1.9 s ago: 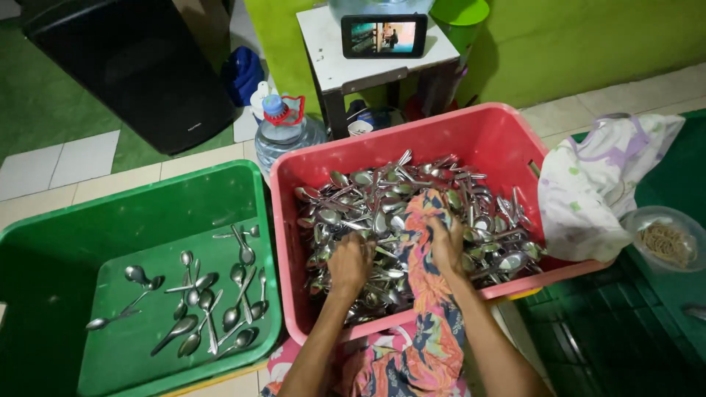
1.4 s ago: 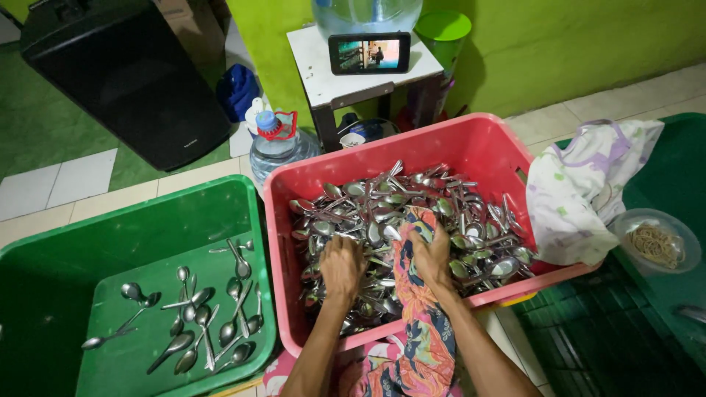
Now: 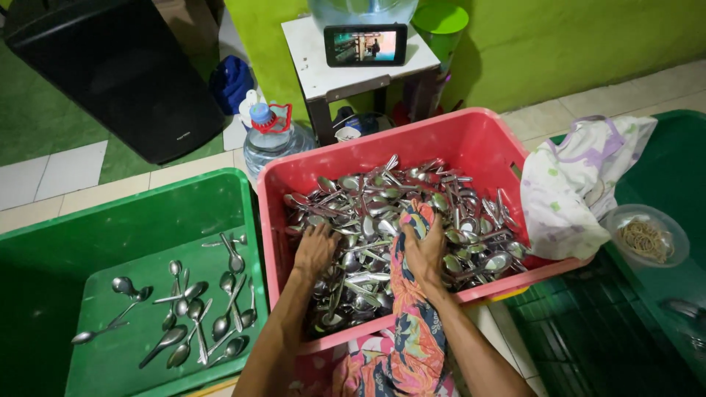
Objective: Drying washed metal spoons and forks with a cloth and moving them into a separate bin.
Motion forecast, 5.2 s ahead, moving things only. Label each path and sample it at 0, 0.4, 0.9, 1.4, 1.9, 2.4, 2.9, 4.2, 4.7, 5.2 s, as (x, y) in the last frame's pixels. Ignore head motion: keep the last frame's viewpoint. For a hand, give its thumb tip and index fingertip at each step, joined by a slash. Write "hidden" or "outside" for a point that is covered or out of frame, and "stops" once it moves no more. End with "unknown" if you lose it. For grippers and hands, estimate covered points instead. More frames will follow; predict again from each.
pink and navy floral cloth: (415, 309) (413, 308) (410, 316) (404, 336) (398, 318) (404, 329) (399, 331) (393, 326) (394, 338) (394, 333)
small bunch of metal spoons: hidden (349, 233) (351, 221) (341, 255) (351, 246) (347, 246) (341, 258) (312, 242) (326, 263) (380, 216)
left hand: (332, 245)/(335, 237) (355, 247)/(357, 242) (350, 233)/(355, 236) (342, 254)/(349, 259) (347, 258)/(354, 258) (343, 258)/(349, 266) (345, 262)/(356, 275) (326, 265)/(321, 250) (321, 256)/(333, 251) (372, 285)/(365, 298)
right hand: (408, 228)/(422, 217) (405, 226)/(419, 219) (380, 224)/(392, 211) (355, 251)/(352, 239) (367, 234)/(373, 220) (381, 222)/(394, 215) (367, 232)/(375, 220) (363, 227)/(367, 218) (346, 272)/(332, 250) (370, 224)/(371, 241)

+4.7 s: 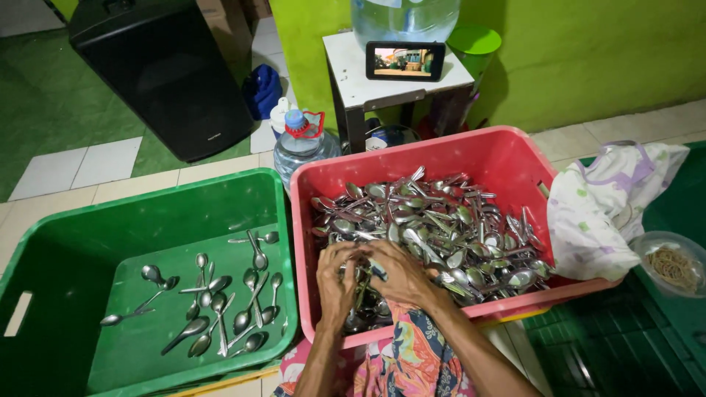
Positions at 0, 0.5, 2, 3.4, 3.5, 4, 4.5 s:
pink and navy floral cloth: (419, 344) (418, 339) (408, 346) (406, 322) (406, 322) (408, 345) (412, 333)
small bunch of metal spoons: (357, 265) (411, 223) (371, 256) (366, 244) (362, 246) (371, 251) (379, 244)
left hand: (353, 257)/(365, 254) (400, 290)/(392, 303) (372, 269)/(374, 258) (355, 264)/(370, 269) (351, 264)/(364, 258) (369, 263)/(371, 275) (368, 262)/(376, 269)
right hand: (374, 276)/(361, 253) (400, 230)/(399, 248) (382, 246)/(383, 257) (421, 221)/(426, 217) (416, 225)/(420, 217) (376, 239)/(371, 228) (413, 224)/(408, 216)

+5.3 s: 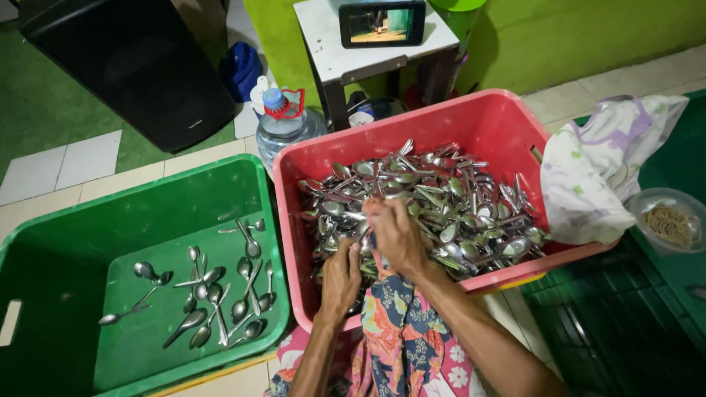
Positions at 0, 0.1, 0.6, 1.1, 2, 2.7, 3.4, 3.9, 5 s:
pink and navy floral cloth: (397, 318) (398, 312) (397, 321) (387, 299) (388, 307) (396, 322) (402, 312) (402, 300) (407, 269)
small bunch of metal spoons: (362, 234) (363, 235) (357, 233) (360, 227) (338, 214) (247, 200) (248, 256) (248, 290) (248, 290)
small bunch of metal spoons: hidden hidden hidden hidden hidden hidden hidden (330, 231) (253, 256)
left hand: (356, 246)/(363, 249) (356, 249)/(363, 253) (354, 246)/(355, 248) (356, 251)/(360, 254) (325, 209)/(332, 196) (234, 172)/(246, 173) (282, 226)/(282, 226) (341, 249)/(341, 244) (279, 277)/(294, 273)
right hand: (372, 214)/(373, 208) (379, 208)/(377, 199) (367, 223)/(369, 215) (385, 214)/(382, 220) (369, 224)/(366, 219) (373, 225)/(371, 217) (411, 212)/(418, 200) (408, 207)/(404, 197) (461, 196)/(446, 191)

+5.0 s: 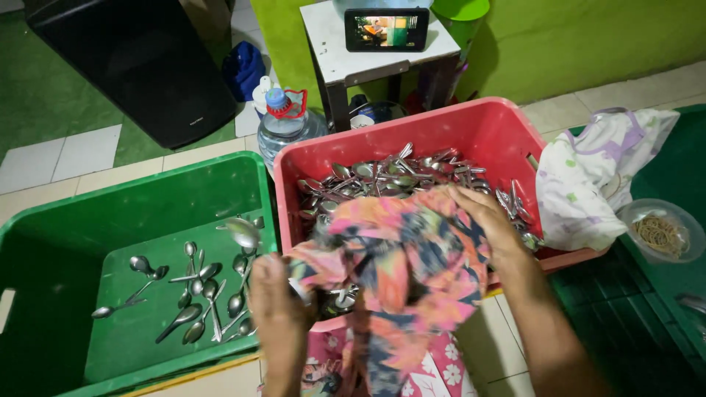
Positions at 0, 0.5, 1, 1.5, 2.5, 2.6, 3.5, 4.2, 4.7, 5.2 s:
pink and navy floral cloth: (403, 265) (364, 343) (425, 287) (422, 273) (367, 303) (367, 302) (369, 280) (382, 285) (376, 277) (375, 289)
small bunch of metal spoons: (252, 245) (115, 303) (317, 209) hidden hidden hidden (346, 211) hidden hidden (315, 216)
left hand: (277, 267)/(292, 263) (150, 338)/(139, 348) (322, 220)/(329, 227) (377, 316)/(382, 304) (338, 222)/(346, 231) (342, 222)/(348, 233) (338, 228)/(349, 240) (373, 267)/(353, 242) (360, 256)/(363, 245) (339, 219)/(344, 207)
right hand: (458, 196)/(443, 191) (551, 333)/(515, 310) (489, 210)/(473, 218) (415, 198)/(413, 178) (347, 204)/(341, 191) (351, 201)/(348, 187) (375, 191)/(370, 183) (374, 185)/(378, 193) (371, 198)/(364, 199) (350, 209)/(352, 211)

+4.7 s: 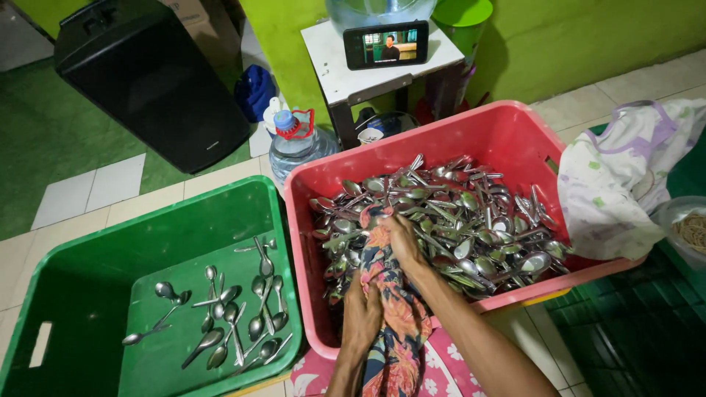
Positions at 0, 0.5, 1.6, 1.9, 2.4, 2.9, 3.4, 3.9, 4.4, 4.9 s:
pink and navy floral cloth: (392, 303) (391, 316) (383, 331) (386, 332) (385, 332) (383, 319) (384, 319) (382, 312) (381, 322) (383, 329)
small bunch of metal spoons: hidden (324, 245) (311, 238) (326, 237) (331, 232) (310, 241) (346, 261) (345, 261) (351, 238) (354, 247)
left hand: (372, 284)/(375, 271) (348, 247)/(353, 233) (317, 252)/(326, 245) (333, 253)/(337, 241) (339, 260)/(343, 243) (325, 254)/(328, 249) (351, 261)/(358, 272) (331, 259)/(347, 253) (342, 265)/(350, 268) (334, 265)/(341, 257)
right hand: (380, 221)/(373, 222) (359, 234)/(362, 235) (350, 265)/(338, 249) (352, 257)/(355, 253) (356, 258)/(352, 245) (359, 237)/(360, 235) (358, 232)/(362, 230) (385, 216)/(380, 232) (349, 246)/(350, 253) (342, 256)/(340, 247)

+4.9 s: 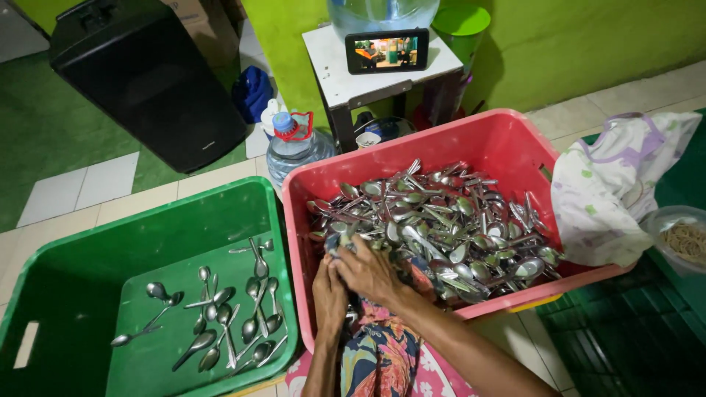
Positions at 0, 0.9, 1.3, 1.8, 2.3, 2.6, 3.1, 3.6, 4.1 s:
pink and navy floral cloth: (381, 333) (381, 318) (384, 317) (381, 328) (381, 332) (380, 331) (381, 323) (381, 320) (377, 332)
small bunch of metal spoons: (353, 251) (357, 267) (357, 270) (338, 238) (347, 242) (353, 266) (336, 270) (341, 252) (358, 277)
left hand: (333, 268)/(340, 260) (348, 268)/(357, 281) (350, 269)/(358, 280) (333, 265)/(337, 249) (352, 268)/(342, 247) (332, 270)/(327, 250) (332, 267)/(332, 261) (335, 265)/(339, 250) (348, 246)/(351, 247)
right hand: (341, 259)/(339, 251) (370, 227)/(387, 223) (375, 225)/(379, 226) (344, 257)/(351, 263) (349, 255)/(358, 264) (352, 257)/(353, 266) (371, 232)/(364, 223) (372, 228)/(374, 238) (351, 257)/(358, 267)

